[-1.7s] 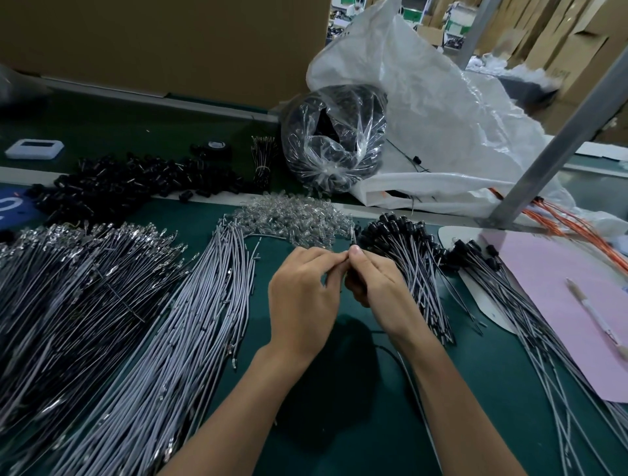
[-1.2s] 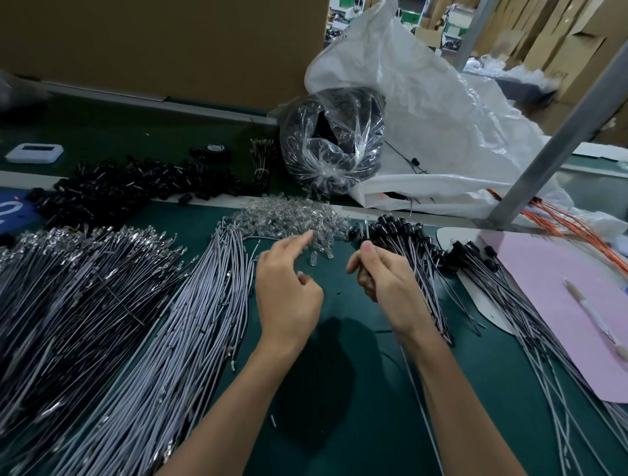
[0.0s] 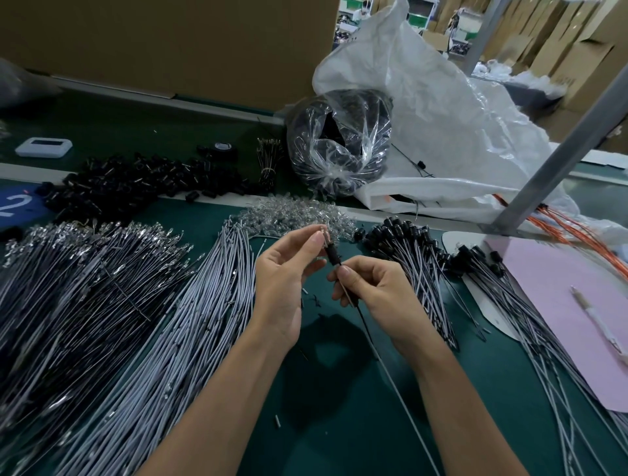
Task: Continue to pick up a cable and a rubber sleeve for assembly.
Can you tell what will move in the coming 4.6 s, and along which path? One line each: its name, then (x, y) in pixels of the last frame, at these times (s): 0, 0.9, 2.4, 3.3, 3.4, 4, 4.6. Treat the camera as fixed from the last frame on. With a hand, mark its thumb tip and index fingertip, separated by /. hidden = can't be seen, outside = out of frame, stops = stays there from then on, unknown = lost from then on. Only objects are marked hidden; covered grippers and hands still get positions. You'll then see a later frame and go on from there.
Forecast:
gray cable assembly with black sleeve: (371, 342) (387, 353) (389, 353) (352, 289) (352, 289) (347, 281) (334, 281)
left hand: (323, 238)/(326, 229) (322, 239)/(324, 236) (353, 255)/(355, 242) (343, 247)/(343, 236) (341, 246)/(343, 236) (348, 248)/(353, 243) (332, 242)/(342, 244)
right hand: (335, 269)/(328, 279) (342, 259)/(327, 274) (343, 259)/(337, 268) (336, 262)/(331, 278) (334, 261)/(328, 278) (338, 259)/(329, 268) (325, 262)/(319, 273)

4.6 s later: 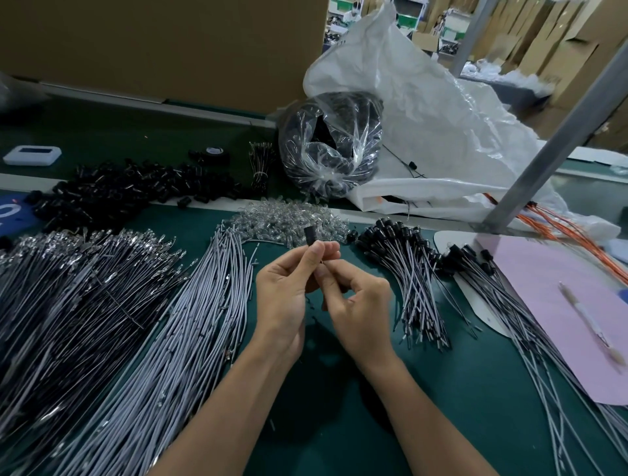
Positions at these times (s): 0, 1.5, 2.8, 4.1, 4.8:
gray cable assembly with black sleeve: (329, 285) (305, 353) (301, 365) stops
left hand: (325, 246)/(335, 247) (333, 260)/(330, 246) (345, 268)/(348, 257) stops
right hand: (320, 266)/(314, 277) (340, 245)/(338, 239) (354, 255)/(354, 256) (351, 264)/(355, 264) (352, 267)/(362, 268)

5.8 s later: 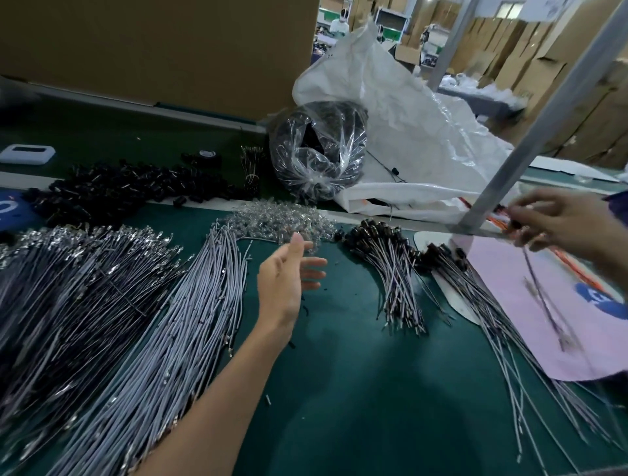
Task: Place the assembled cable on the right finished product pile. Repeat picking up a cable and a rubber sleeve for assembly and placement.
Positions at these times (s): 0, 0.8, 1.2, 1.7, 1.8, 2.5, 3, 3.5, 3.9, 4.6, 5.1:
light gray cable: hidden hidden hidden hidden (247, 286) (251, 225) (331, 214) (396, 296) (355, 305) (350, 305) (347, 306)
thin black cable: hidden hidden hidden hidden hidden hidden hidden hidden hidden (166, 214) (328, 273)
left hand: (295, 234)/(316, 245) (300, 236)/(322, 254) (293, 225)/(308, 233) (318, 244)/(315, 251) (231, 250)/(230, 246) (312, 338)/(255, 264) (235, 346)/(231, 351) (93, 315)/(78, 271) (103, 286)/(89, 267) (179, 218)/(191, 206) (333, 315)/(351, 299)
right hand: (499, 209)/(502, 212) (370, 271)/(404, 297) (313, 246)/(310, 259) unknown

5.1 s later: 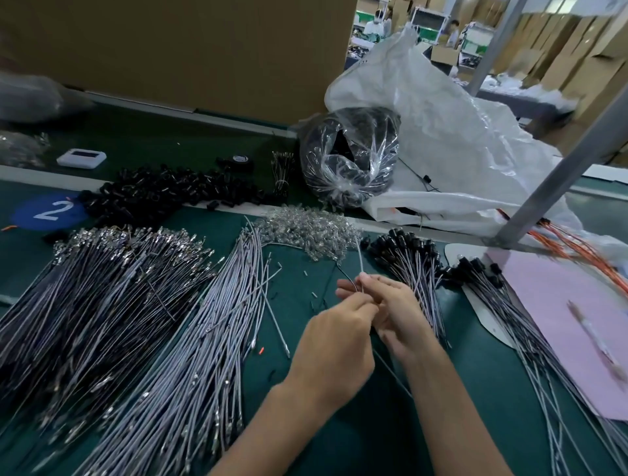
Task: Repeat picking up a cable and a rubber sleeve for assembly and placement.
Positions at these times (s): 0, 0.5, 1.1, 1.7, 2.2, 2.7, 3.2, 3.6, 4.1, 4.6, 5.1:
light gray cable: (371, 319) (377, 313) (377, 302) (379, 292) (381, 294) (371, 286) (382, 282) (394, 278) stops
thin black cable: (353, 285) (351, 275) (351, 269) (368, 269) (366, 268) (367, 266) (369, 264) stops
black rubber sleeve: hidden hidden hidden hidden hidden hidden (301, 195) (319, 241) (337, 242) (323, 240) (329, 243)
left hand: (356, 329)/(375, 313) (346, 248)/(340, 244) (333, 264)/(331, 250) (318, 258)/(329, 252) (310, 239)/(315, 234) (223, 212)/(226, 203) (302, 202)/(305, 189) (318, 242)/(317, 235) (331, 241)/(332, 233) (327, 245)/(327, 230) (336, 247)/(330, 232)
right hand: (356, 277)/(350, 281) (354, 277)/(352, 274) (357, 277)/(357, 277) (370, 269)/(369, 270) (368, 270)/(367, 271) (361, 271)/(360, 272) (372, 266)/(370, 269) (381, 265)/(379, 268) stops

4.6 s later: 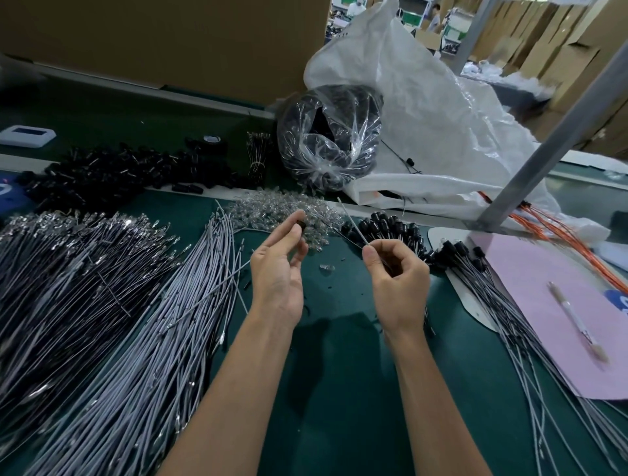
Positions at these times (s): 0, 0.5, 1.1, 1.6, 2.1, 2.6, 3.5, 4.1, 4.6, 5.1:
light gray cable: (378, 265) (374, 266) (375, 266) (373, 267) (370, 267) (370, 262) (359, 265) (362, 263) stops
thin black cable: (358, 247) (354, 248) (353, 249) (352, 249) (349, 250) (353, 258) (349, 271) (346, 258) stops
black rubber sleeve: (300, 225) (306, 227) (315, 230) (316, 231) (326, 235) (327, 243) (299, 233) (311, 235) (321, 238) (330, 240)
left hand: (305, 230)/(305, 214) (315, 232)/(307, 216) (320, 237)/(313, 219) (320, 236)/(309, 219) (336, 245)/(324, 225) (322, 238)/(324, 233) (294, 220)/(292, 225) (308, 224)/(304, 229) (319, 228)/(317, 232) (337, 244)/(332, 232)
right hand: (365, 246)/(363, 252) (361, 249)/(360, 252) (361, 248)/(360, 252) (359, 248)/(358, 252) (353, 248)/(353, 253) (359, 247)/(358, 245) (349, 257)/(353, 258) (351, 252)/(353, 252) stops

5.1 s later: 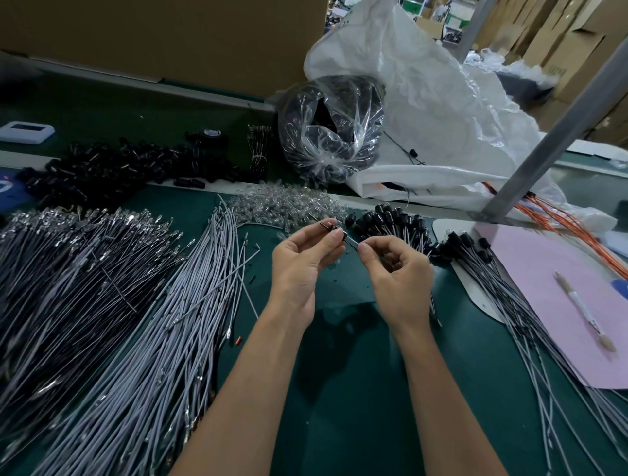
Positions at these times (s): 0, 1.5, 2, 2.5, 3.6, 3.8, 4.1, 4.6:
light gray cable: (371, 257) (319, 233) (198, 182) (440, 310) (369, 335) (367, 333) (368, 336) (361, 337)
thin black cable: (355, 248) (309, 233) (316, 234) (403, 297) (352, 276) (355, 273) (358, 277) (371, 297)
black rubber sleeve: (336, 232) (344, 251) (349, 244) (454, 234) (342, 232) (342, 237) stops
left hand: (342, 235)/(337, 224) (239, 178)/(247, 178) unknown
right hand: (360, 244)/(358, 246) (339, 260)/(340, 248) (345, 255)/(349, 239) (454, 227)/(437, 221) (337, 256)/(343, 242) (339, 255)/(343, 250) (336, 258)/(341, 254) (342, 252)/(344, 252)

